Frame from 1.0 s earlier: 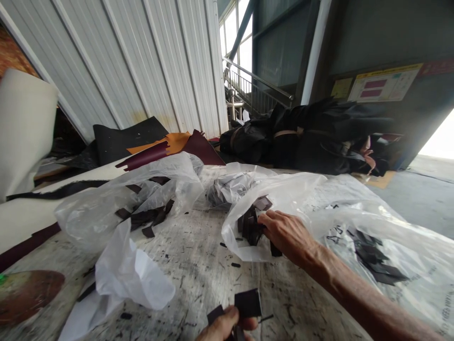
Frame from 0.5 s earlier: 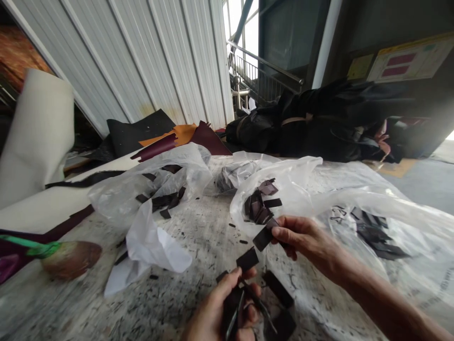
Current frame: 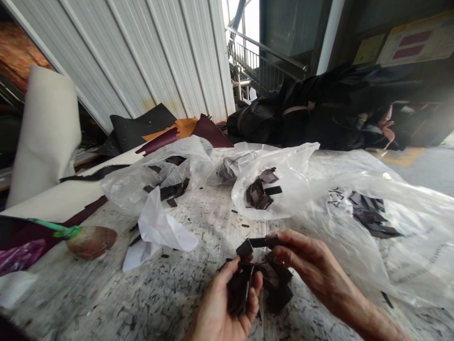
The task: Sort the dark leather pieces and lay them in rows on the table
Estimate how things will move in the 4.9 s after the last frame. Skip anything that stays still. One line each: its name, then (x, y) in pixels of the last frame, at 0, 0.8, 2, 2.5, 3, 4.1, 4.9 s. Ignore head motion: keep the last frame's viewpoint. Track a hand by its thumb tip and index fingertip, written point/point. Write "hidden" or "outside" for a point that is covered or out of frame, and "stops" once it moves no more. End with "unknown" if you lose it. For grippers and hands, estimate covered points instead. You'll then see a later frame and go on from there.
handful of dark leather pieces: (241, 280) (250, 285) hidden (308, 269) (356, 228) (338, 222) (340, 220)
small dark leather rectangle: (265, 242) (300, 252) (393, 254) (356, 203) hidden hidden hidden
clump of dark leather pieces: hidden hidden hidden hidden hidden (414, 229) (398, 238)
clear plastic bag with handwritten numbers: (379, 223) (379, 223) (379, 223) (379, 223) (389, 240) (403, 237) (403, 237)
right hand: (274, 252)/(267, 252) (302, 263)/(291, 253) (395, 264)/(383, 257) (359, 209)/(354, 210) (352, 217)/(343, 217) (397, 212)/(384, 215) (403, 220)/(374, 205)

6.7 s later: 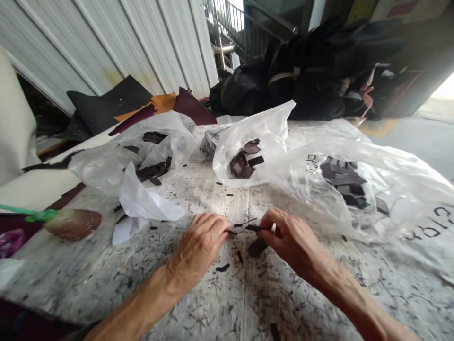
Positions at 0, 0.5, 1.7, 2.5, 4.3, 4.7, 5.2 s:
small dark leather rectangle: (255, 228) (261, 244) (254, 155) (246, 153) hidden hidden hidden
thick stack of dark leather pieces: hidden hidden (239, 165) (239, 165) (245, 178) (243, 168) (251, 231)
left hand: (225, 232)/(232, 233) (244, 230)/(240, 228) (254, 188)/(254, 184) (232, 200)/(236, 199) (210, 245)/(218, 233) (217, 233)/(219, 227) (234, 215)/(247, 209)
right hand: (265, 233)/(264, 236) (266, 247)/(261, 243) (267, 156)/(266, 164) (249, 149)/(247, 154) (234, 169)/(235, 169) (232, 158)/(233, 159) (248, 214)/(248, 208)

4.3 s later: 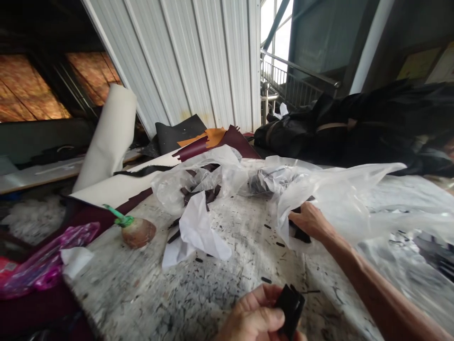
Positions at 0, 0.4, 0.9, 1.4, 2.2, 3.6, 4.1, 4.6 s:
thick stack of dark leather pieces: (301, 225) (304, 215) (337, 315) outside (365, 334) outside outside outside
left hand: (284, 315)/(283, 296) (287, 298)/(284, 287) (305, 278)/(321, 275) (337, 301)/(370, 311) (329, 298)/(358, 301) (353, 315)/(387, 322) (352, 323)/(377, 315) (388, 314)/outside
right hand: (289, 212)/(288, 212) (293, 203)/(291, 203) (343, 293)/(331, 278) outside/(422, 329) outside outside outside outside

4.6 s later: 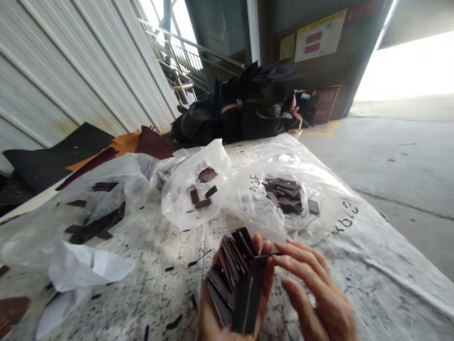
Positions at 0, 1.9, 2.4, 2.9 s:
clear plastic bag: (196, 188) (199, 175) (203, 185) (200, 183)
left hand: (229, 251)/(248, 238) (204, 192)/(202, 187) (202, 194)/(202, 187) unknown
right hand: (287, 277)/(276, 263) (194, 189)/(191, 194) (213, 196)/(212, 200) (198, 203)/(203, 202)

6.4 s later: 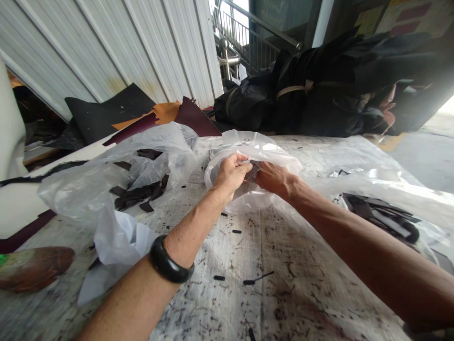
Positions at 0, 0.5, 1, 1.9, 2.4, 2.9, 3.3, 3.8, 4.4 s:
small stack of dark leather pieces: (252, 171) (256, 180) (291, 284) outside outside outside outside outside outside
left hand: (251, 166)/(252, 160) (257, 177)/(258, 170) (280, 279)/(279, 258) outside unknown

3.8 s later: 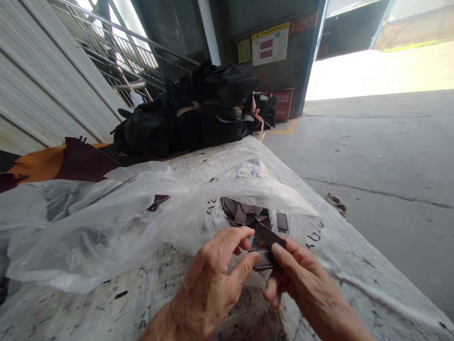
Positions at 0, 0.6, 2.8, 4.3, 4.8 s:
small stack of dark leather pieces: (265, 247) (261, 233) (241, 197) hidden hidden
clear plastic bag: (99, 227) (99, 227) (113, 220) (124, 218) (125, 218)
left hand: (253, 252)/(255, 234) (248, 234)/(245, 224) (146, 211)/(144, 211) (150, 210)/(143, 213) unknown
right hand: (269, 243)/(256, 248) (271, 228)/(267, 232) (244, 201)/(244, 200) unknown

